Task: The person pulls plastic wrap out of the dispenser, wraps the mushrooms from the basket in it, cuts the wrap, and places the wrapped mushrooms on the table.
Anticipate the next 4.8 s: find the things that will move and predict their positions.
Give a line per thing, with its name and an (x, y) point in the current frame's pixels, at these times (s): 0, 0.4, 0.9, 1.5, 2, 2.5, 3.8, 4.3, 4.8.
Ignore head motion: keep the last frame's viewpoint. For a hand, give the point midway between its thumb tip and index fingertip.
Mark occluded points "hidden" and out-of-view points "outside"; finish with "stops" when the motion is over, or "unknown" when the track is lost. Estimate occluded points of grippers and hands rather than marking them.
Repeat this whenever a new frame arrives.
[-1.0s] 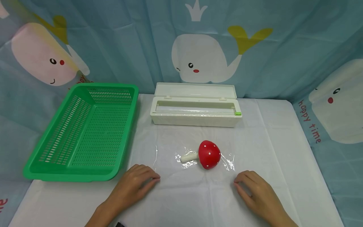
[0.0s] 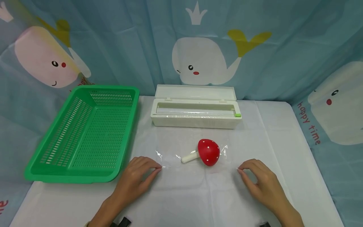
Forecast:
red-capped toy mushroom: (204, 153) (204, 153) (204, 153) (203, 149) (203, 141) (202, 141) (201, 145) (200, 143) (199, 138)
clear plastic wrap sheet: (195, 152) (195, 149) (197, 149) (197, 146) (196, 141) (195, 141) (196, 141) (196, 139) (196, 136)
left hand: (156, 171) (157, 162) (161, 155) (166, 142) (162, 137) (171, 141) (177, 149) (185, 151) (184, 147)
right hand: (237, 174) (234, 165) (230, 156) (224, 144) (224, 138) (218, 138) (217, 150) (203, 152) (203, 146)

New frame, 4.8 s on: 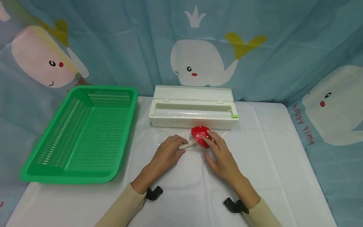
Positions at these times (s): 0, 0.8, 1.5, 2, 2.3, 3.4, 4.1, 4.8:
red-capped toy mushroom: (197, 139) (198, 136) (202, 136) (199, 132) (200, 129) (200, 106) (199, 96) (201, 91)
clear plastic wrap sheet: (193, 137) (193, 134) (194, 133) (193, 129) (191, 127) (195, 108) (194, 101) (196, 98)
left hand: (182, 148) (182, 148) (182, 151) (179, 145) (178, 141) (176, 115) (175, 103) (175, 96)
right hand: (201, 147) (200, 139) (202, 136) (201, 132) (201, 129) (205, 103) (204, 94) (206, 87)

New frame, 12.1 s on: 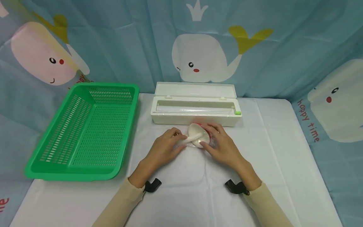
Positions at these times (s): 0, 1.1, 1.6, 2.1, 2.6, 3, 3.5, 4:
small green slide cutter: (238, 113) (236, 113) (233, 113) (222, 113) (220, 113) (218, 113) (217, 113) (213, 114)
right hand: (198, 136) (235, 114) (232, 114) (221, 115) (219, 114) (217, 114) (216, 114) (212, 115)

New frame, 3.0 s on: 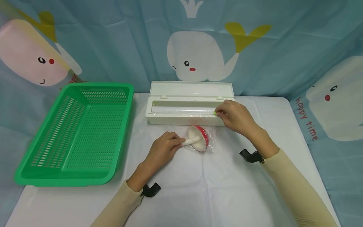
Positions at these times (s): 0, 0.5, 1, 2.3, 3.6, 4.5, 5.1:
small green slide cutter: (216, 113) (214, 113) (210, 114) (205, 114) (202, 114) (199, 113) (193, 113)
right hand: (214, 114) (213, 114) (209, 115) (204, 115) (200, 116) (197, 115) (191, 114)

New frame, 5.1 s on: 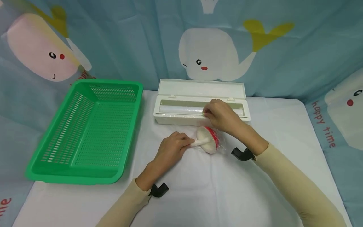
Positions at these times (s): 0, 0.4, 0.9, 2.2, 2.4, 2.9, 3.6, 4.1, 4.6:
red-capped toy mushroom: (206, 141) (206, 140) (206, 140) (203, 144) (203, 144) (202, 143) (209, 135) stops
clear plastic wrap sheet: (207, 140) (208, 140) (207, 140) (203, 145) (203, 145) (202, 143) (209, 131) stops
right hand: (201, 115) (200, 116) (198, 115) (170, 115) (169, 116) (163, 115) (158, 114) (157, 112) (153, 111)

